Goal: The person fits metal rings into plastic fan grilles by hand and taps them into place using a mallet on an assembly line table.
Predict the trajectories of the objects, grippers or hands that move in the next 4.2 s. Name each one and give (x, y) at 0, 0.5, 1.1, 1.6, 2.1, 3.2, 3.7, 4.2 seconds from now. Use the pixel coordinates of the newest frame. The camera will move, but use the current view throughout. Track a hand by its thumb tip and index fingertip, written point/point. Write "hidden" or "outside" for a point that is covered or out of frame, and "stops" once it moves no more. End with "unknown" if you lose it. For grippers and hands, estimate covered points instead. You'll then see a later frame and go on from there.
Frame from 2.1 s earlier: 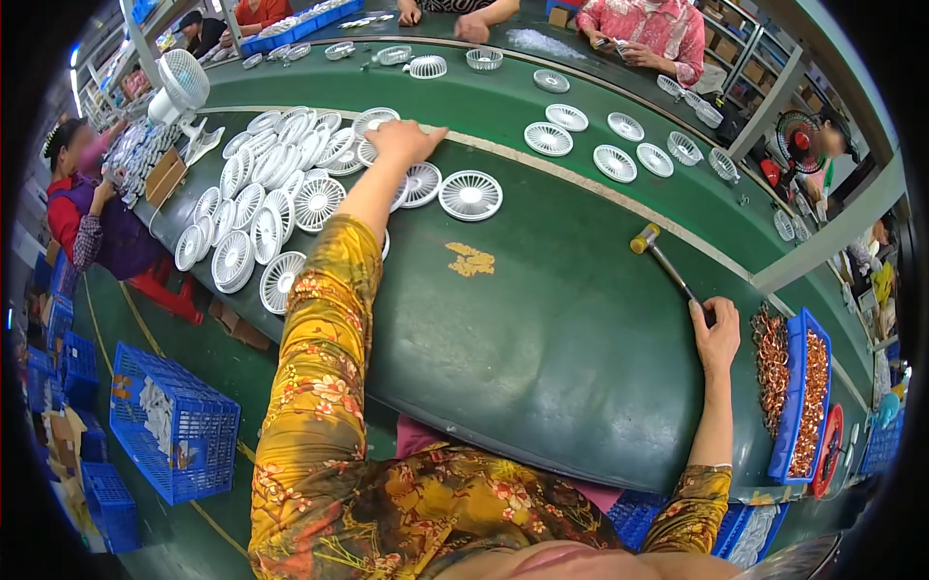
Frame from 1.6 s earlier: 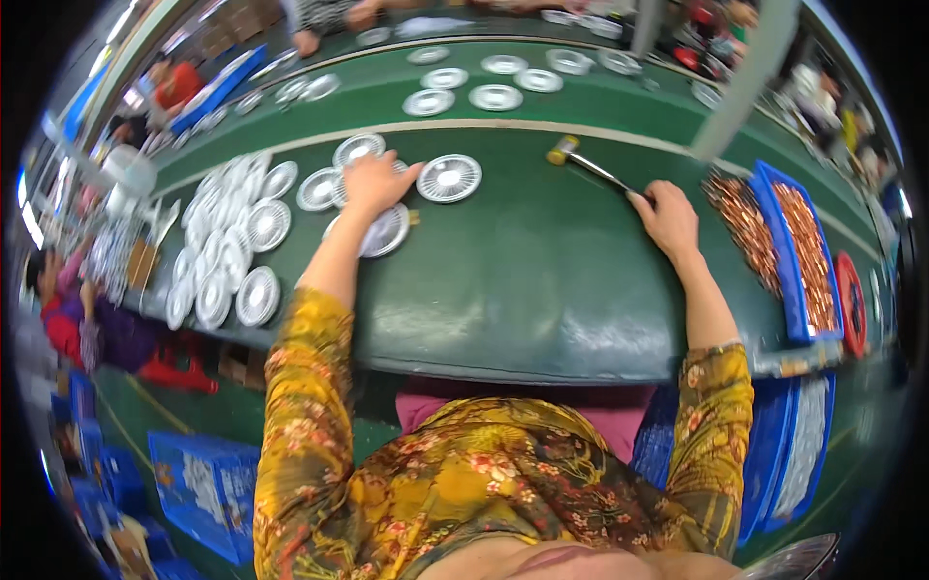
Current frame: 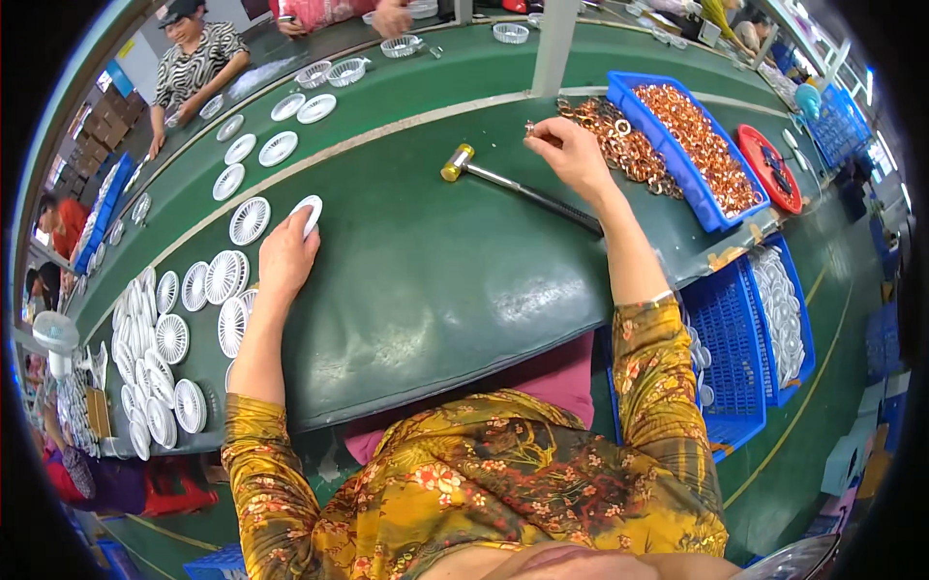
white plastic fan grille: (306, 216) (335, 227) (408, 301) (424, 308) (423, 301) (423, 291) (432, 309) (415, 302)
copper-colored metal ring: (531, 129) (449, 251) (399, 310) (418, 313) (434, 336) (425, 326) (427, 352) hidden
left hand: (314, 230)/(306, 207) (291, 218)/(314, 218) (373, 292)/(387, 282) (374, 288)/(400, 289) (371, 297)/(390, 289) (389, 304)/(385, 287) (400, 314)/(398, 300) (392, 309)/(381, 299)
right hand: (529, 142)/(534, 135) (458, 268)/(459, 255) (408, 320)/(417, 317) (426, 321)/(434, 316) (442, 351)/(448, 343) (433, 341)/(438, 332) (440, 359)/(446, 352) (452, 386)/(461, 388)

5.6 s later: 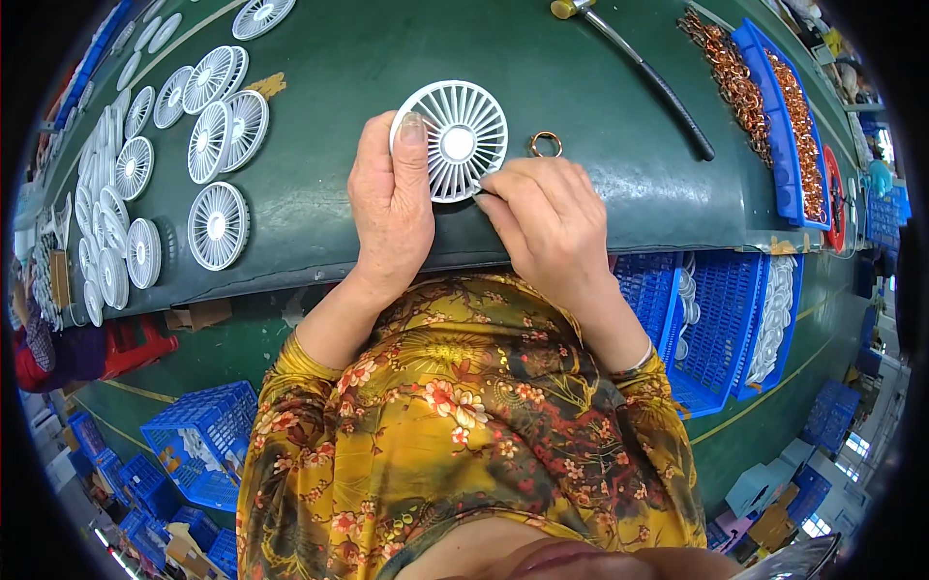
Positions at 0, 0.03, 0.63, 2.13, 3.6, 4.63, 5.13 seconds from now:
white plastic fan grille: (451, 141) (452, 141) (449, 134) (453, 132) (431, 124) (309, 100) (483, 209)
left hand: (409, 123)/(424, 122) (409, 123)/(424, 123) (400, 120)/(419, 124) (419, 153)/(416, 138) (400, 148)/(403, 132) (275, 126)/(286, 112) (438, 177)/(453, 184)
right hand: (491, 200)/(500, 188) (490, 197)/(499, 187) (497, 192)/(504, 182) (486, 177)/(500, 185) (486, 150)/(488, 141) (430, 250)/(414, 233) (552, 158)/(559, 149)

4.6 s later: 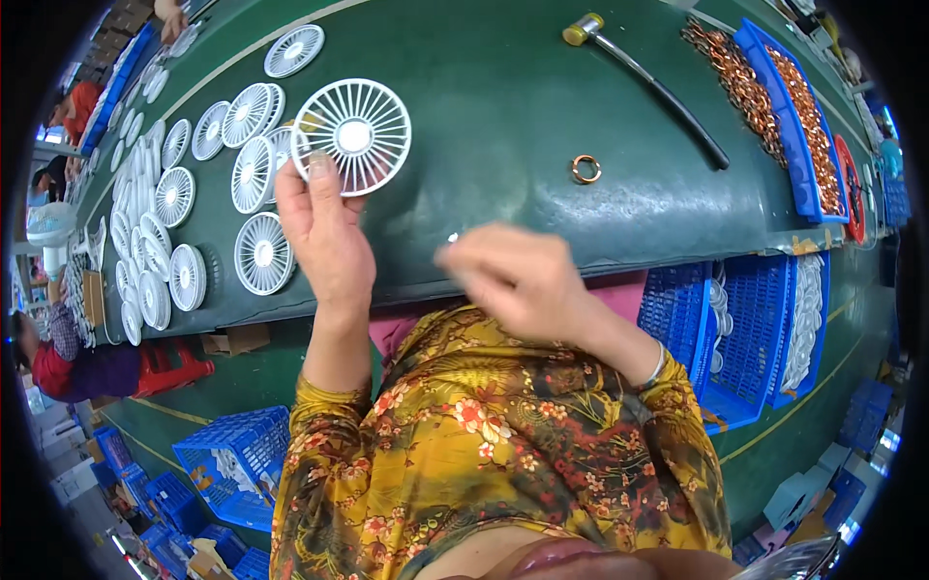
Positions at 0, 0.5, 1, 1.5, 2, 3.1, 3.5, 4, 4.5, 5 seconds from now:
white plastic fan grille: (351, 136) (520, 233) (522, 200) (530, 186) (525, 189) (575, 236) (535, 162) (521, 176) stops
white plastic fan grille: (253, 174) (253, 174) (253, 174) (253, 174) (253, 174) (253, 174) (253, 174) (253, 174) (246, 172) (385, 149)
copper-colored metal ring: (585, 170) (578, 163) (541, 209) (546, 188) (540, 190) (561, 246) hidden hidden hidden hidden
copper-colored metal ring: hidden hidden hidden hidden hidden hidden hidden (751, 150) (723, 138) (615, 175)
left hand: (321, 159)/(330, 147) (474, 204)/(488, 210) (486, 186)/(493, 177) (521, 225)/(501, 192) (523, 226)/(491, 195) (539, 249)/(527, 203) (511, 208)/(532, 168) (361, 169)/(332, 136) (261, 172)/(208, 161) (382, 157)/(357, 135)
right hand: (470, 272)/(455, 257) (577, 181)/(583, 172) (533, 230)/(549, 223) (535, 200)/(547, 201) (526, 205)/(543, 201) (553, 237)/(556, 191) (734, 131)/(755, 128) (758, 137)/(760, 147) (721, 147)/(726, 145) (607, 194)/(624, 185)

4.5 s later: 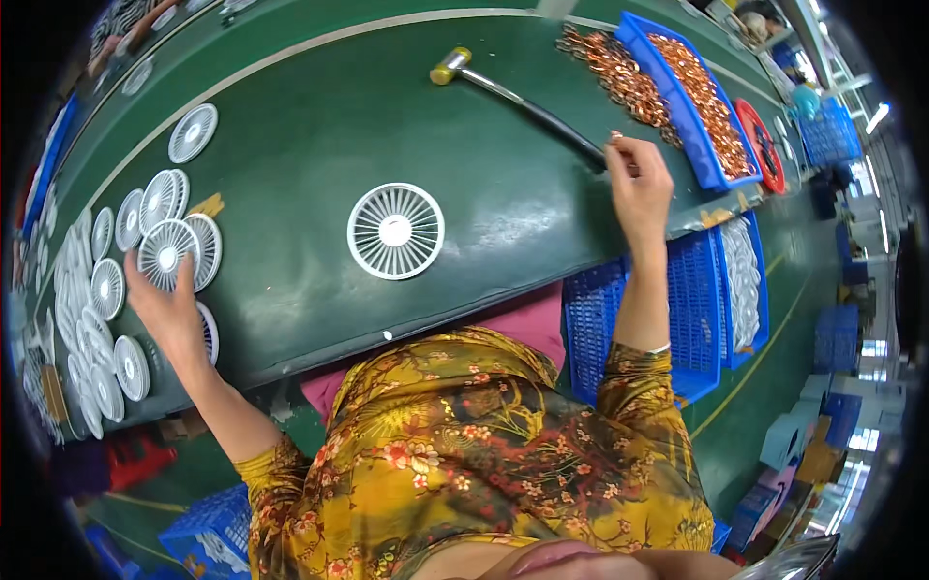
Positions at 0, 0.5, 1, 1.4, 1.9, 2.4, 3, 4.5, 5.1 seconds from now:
white plastic fan grille: (168, 255) (280, 223) (360, 245) (365, 241) (384, 281) (303, 231) (319, 234) stops
white plastic fan grille: (206, 333) (206, 333) (206, 333) (206, 333) (206, 333) (206, 333) (199, 323) (398, 258) (451, 305)
copper-colored metal ring: (614, 139) (495, 207) (386, 260) (371, 242) (392, 280) hidden hidden hidden hidden
copper-colored metal ring: hidden hidden hidden hidden hidden hidden (612, 108) (401, 258) (456, 309)
left hand: (181, 254)/(134, 248) (279, 231)/(255, 214) (315, 235)/(341, 227) (339, 245)/(340, 215) (381, 293)/(359, 242) (310, 261)/(307, 225) (225, 314)/(178, 296) (363, 265)/(364, 223) (433, 324)/(404, 269)
right hand: (612, 149)/(618, 145) (491, 227)/(504, 215) (389, 281)/(397, 272) (375, 259)/(386, 238) (426, 282)/(403, 248) (631, 110)/(639, 119) (610, 118)/(612, 112) (408, 277)/(418, 246) (457, 313)/(442, 251)

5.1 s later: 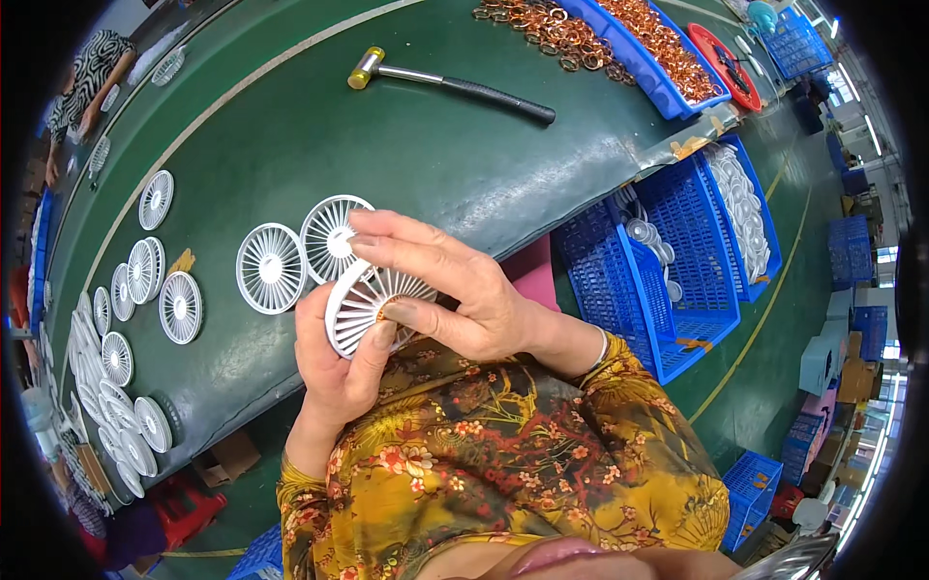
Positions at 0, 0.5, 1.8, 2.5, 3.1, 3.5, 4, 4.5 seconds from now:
white plastic fan grille: (380, 306) (383, 289) (372, 274) (367, 260) (370, 266) (383, 258) (395, 282) (397, 275)
copper-colored metal ring: (389, 309) (400, 288) (395, 272) (409, 258) (402, 261) (407, 254) (413, 279) (419, 280)
left hand: (383, 326)/(344, 281) (374, 284)/(372, 253) (351, 270)/(364, 248) (373, 278)/(349, 235) (376, 277)/(360, 247) (409, 294)/(374, 275) (411, 295)/(394, 256) (405, 288)/(386, 258)
right hand: (395, 312)/(357, 257) (407, 305)/(397, 268) (419, 286)/(408, 275) (409, 278)/(428, 265) (411, 278)/(408, 265) (411, 273)/(415, 262) (433, 289)/(416, 258) (431, 270)/(426, 210)

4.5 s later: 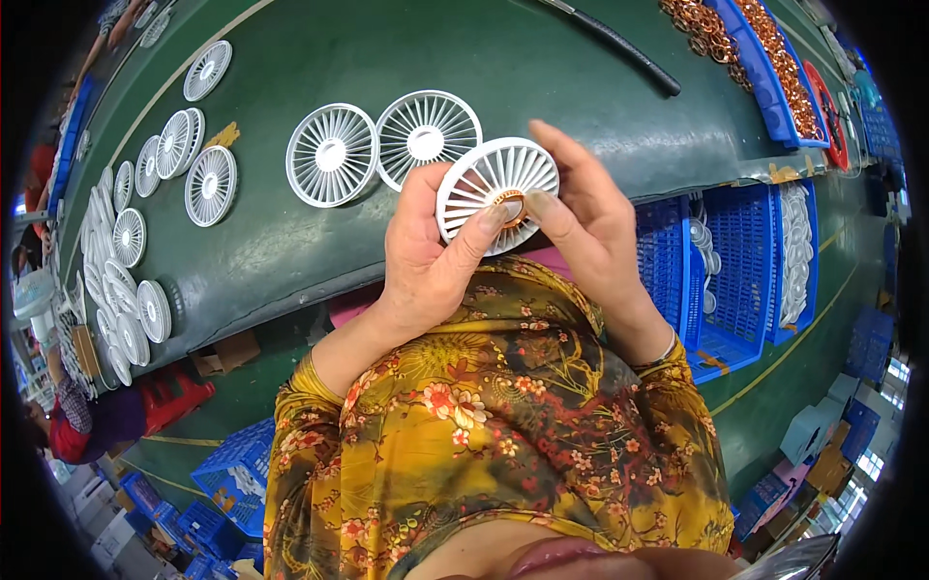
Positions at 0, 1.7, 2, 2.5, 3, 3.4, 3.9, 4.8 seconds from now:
white plastic fan grille: (498, 196) (501, 183) (496, 177) (498, 181) (500, 184) (502, 196) (479, 217) (538, 177)
copper-colored metal ring: (508, 209) (514, 188) (509, 181) (513, 183) (515, 189) (513, 196) (488, 216) (544, 190)
left hand: (492, 213)/(474, 174) (481, 182)/(478, 152) (479, 186)/(475, 157) (483, 188)/(475, 157) (490, 195)/(475, 157) (485, 191)/(487, 160) (484, 222)/(474, 177) (529, 205)/(525, 165)
right hand: (526, 202)/(533, 135) (519, 212)/(530, 205) (513, 202)/(521, 191) (515, 204)/(521, 191) (513, 209)/(524, 188) (514, 211)/(525, 179) (504, 223)/(492, 196) (576, 123)/(570, 93)

